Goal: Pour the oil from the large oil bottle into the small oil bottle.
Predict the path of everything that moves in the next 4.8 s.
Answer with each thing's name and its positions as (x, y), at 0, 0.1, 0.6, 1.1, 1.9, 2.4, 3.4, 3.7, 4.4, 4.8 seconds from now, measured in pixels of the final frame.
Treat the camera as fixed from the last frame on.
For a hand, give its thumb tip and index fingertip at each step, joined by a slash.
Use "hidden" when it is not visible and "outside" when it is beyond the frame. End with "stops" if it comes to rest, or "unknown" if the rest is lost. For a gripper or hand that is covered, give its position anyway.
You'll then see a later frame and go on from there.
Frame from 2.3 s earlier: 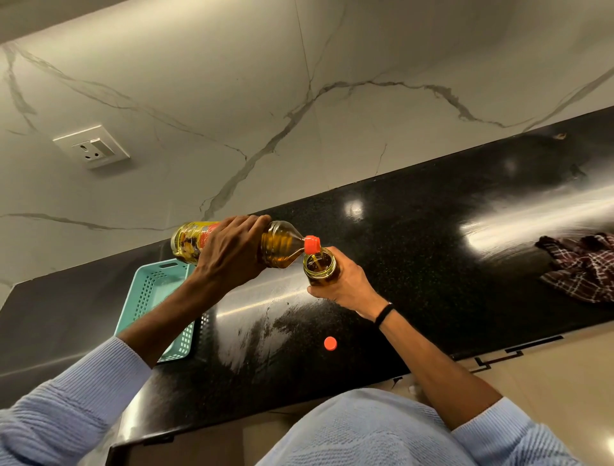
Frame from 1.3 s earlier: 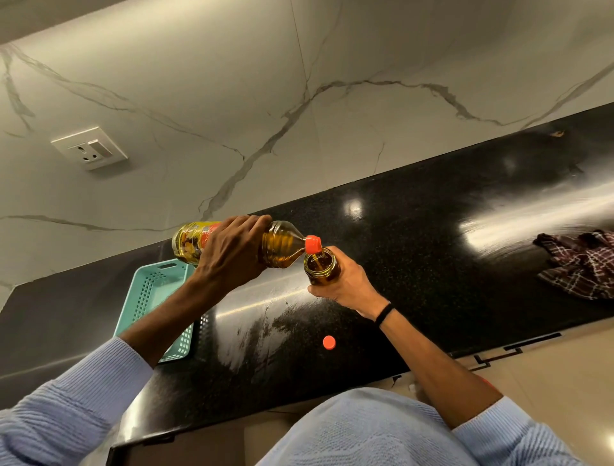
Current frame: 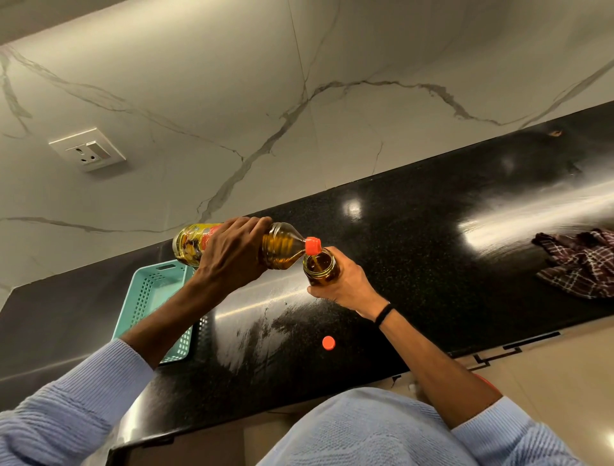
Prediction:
large plastic oil bottle: (247, 245) (247, 245) (247, 245) (249, 245) (250, 246) (250, 246) (251, 250) (253, 250) (259, 262) (262, 271)
left hand: (268, 267)/(264, 224) (268, 267)/(264, 224) (268, 268)/(264, 225) (269, 267)/(267, 225) (269, 269)/(267, 226) (269, 268)/(267, 226) (272, 271)/(269, 229) (273, 273)/(269, 229) (281, 276)/(269, 238) (287, 283)/(272, 246)

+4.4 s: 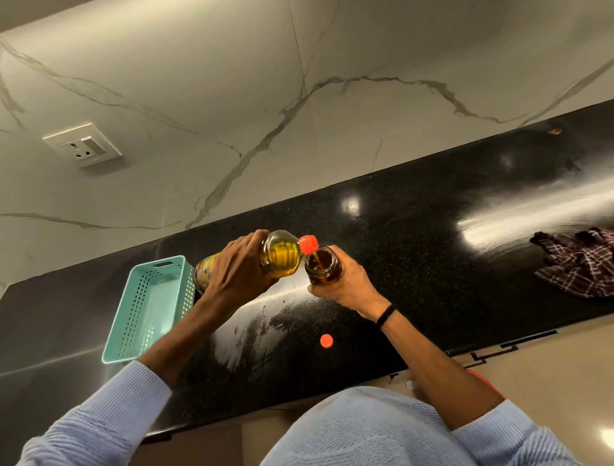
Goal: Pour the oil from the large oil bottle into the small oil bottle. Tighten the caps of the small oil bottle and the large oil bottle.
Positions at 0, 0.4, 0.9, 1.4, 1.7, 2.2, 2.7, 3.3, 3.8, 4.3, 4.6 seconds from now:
large plastic oil bottle: (257, 260) (259, 269) (243, 269) (241, 293) stops
small glass oil bottle: (323, 266) (324, 266) (324, 265) (322, 276) (322, 278) (324, 283) (325, 289) (323, 292) stops
black bottle cap: hidden hidden hidden (375, 299) (375, 299) (375, 299) (375, 299) (375, 299) (366, 298) (358, 296) (320, 280)
left hand: (279, 275)/(267, 236) (285, 281)/(270, 244) (265, 268)/(235, 244) (261, 288)/(224, 275) (260, 290)/(227, 278) (274, 329)/(255, 326) (313, 307)/(303, 283) (317, 307)/(312, 284) (327, 312)/(307, 285) (336, 309)/(315, 283) (338, 307)/(317, 284)
right hand: (309, 290)/(316, 255) (308, 290)/(315, 256) (309, 290)/(316, 256) (309, 300)/(316, 269) (308, 302)/(315, 271) (312, 305)/(316, 274) (315, 312)/(318, 282) (317, 313)/(318, 284) (348, 306)/(346, 278) (359, 310)/(353, 284) (327, 294)/(314, 268)

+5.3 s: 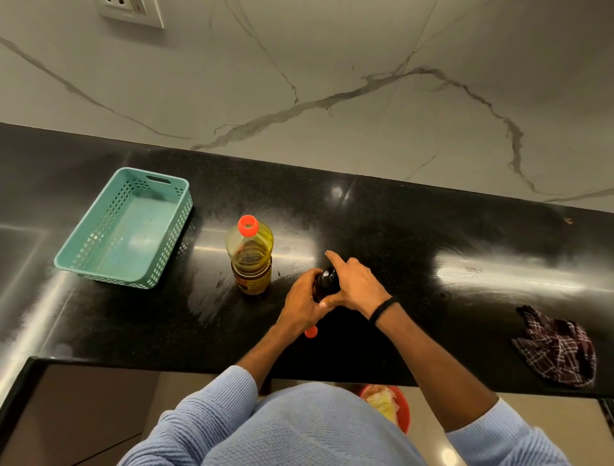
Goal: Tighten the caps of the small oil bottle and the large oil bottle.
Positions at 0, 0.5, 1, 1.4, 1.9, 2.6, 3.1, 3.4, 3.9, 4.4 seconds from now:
red bottle cap: (311, 331) (311, 331) (311, 331) (311, 331) (311, 331) (311, 331) (302, 319) (273, 230) (247, 221) (249, 219)
left hand: (342, 300)/(328, 275) (339, 303)/(327, 275) (340, 300)/(327, 274) (341, 296)/(328, 275) (341, 294)/(329, 275) (292, 315)/(278, 283) (259, 307)/(238, 282) (265, 275)/(213, 236) (269, 256)/(230, 221) (268, 255)/(232, 222)
right hand: (324, 305)/(327, 256) (333, 288)/(335, 266) (335, 293)/(332, 269) (329, 288)/(325, 272) (327, 289)/(326, 270) (317, 316)/(316, 301) (301, 320)/(298, 311) (271, 238)/(262, 221) (245, 225)/(235, 213) (246, 230)/(239, 209)

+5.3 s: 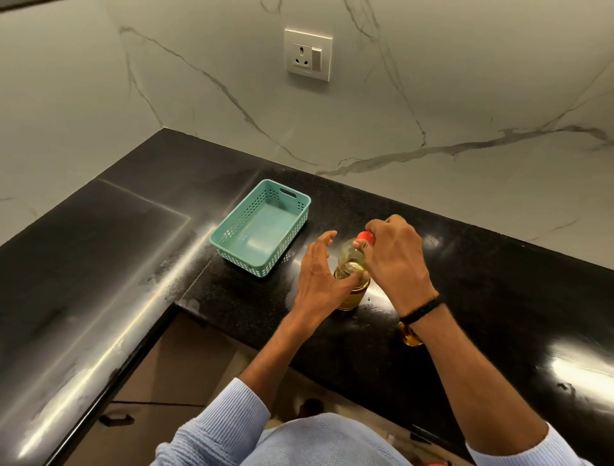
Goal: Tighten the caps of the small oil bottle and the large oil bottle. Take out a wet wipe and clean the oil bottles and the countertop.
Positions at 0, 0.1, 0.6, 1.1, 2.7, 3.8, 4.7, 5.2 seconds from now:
blue wet wipes pack: hidden hidden outside outside hidden outside (23, 324) (197, 325)
left hand: (367, 275)/(334, 231) (354, 271)/(323, 231) (262, 294)/(231, 270) (221, 319)/(194, 303) unknown
right hand: (359, 239)/(370, 227) (355, 236)/(365, 221) (274, 272)/(281, 254) (239, 283)/(244, 270) (232, 293)/(247, 277) (178, 291)/(195, 271) (175, 306)/(192, 285) (262, 313)/(275, 299)

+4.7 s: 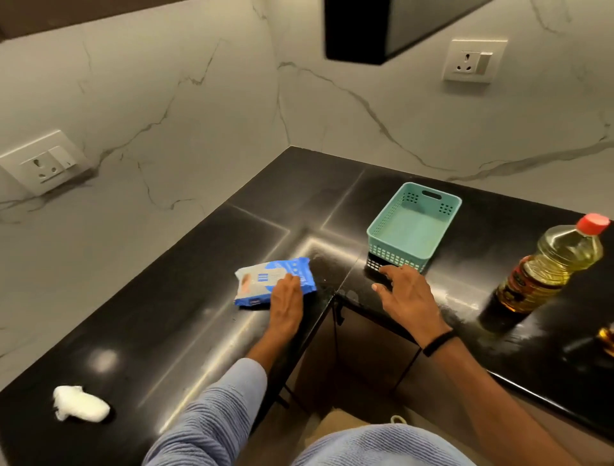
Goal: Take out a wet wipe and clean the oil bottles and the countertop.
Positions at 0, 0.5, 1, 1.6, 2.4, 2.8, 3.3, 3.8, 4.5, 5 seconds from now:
blue wet wipes pack: (274, 282) (419, 295) (468, 300) (465, 296) (452, 298) (450, 300) (447, 300) (444, 299) (444, 303) (456, 301)
white wet wipe: hidden hidden hidden hidden hidden hidden hidden hidden (451, 278) (464, 271)
left hand: (295, 293)/(294, 286) (426, 330)/(427, 315) (469, 324)/(469, 331) (462, 304)/(444, 301) (446, 302)/(447, 311) (424, 295)/(422, 296) (414, 289)/(421, 298) (414, 289)/(420, 295) (418, 287)/(420, 292) (443, 283)/(444, 270)
right hand: (374, 284)/(383, 267) (455, 300)/(462, 288) (502, 316)/(504, 309) (478, 302)/(475, 306) (467, 311)/(467, 312) (466, 317)/(465, 313) (437, 296)/(435, 306) (434, 294)/(436, 300) (449, 268)/(458, 275) (496, 256)/(491, 263)

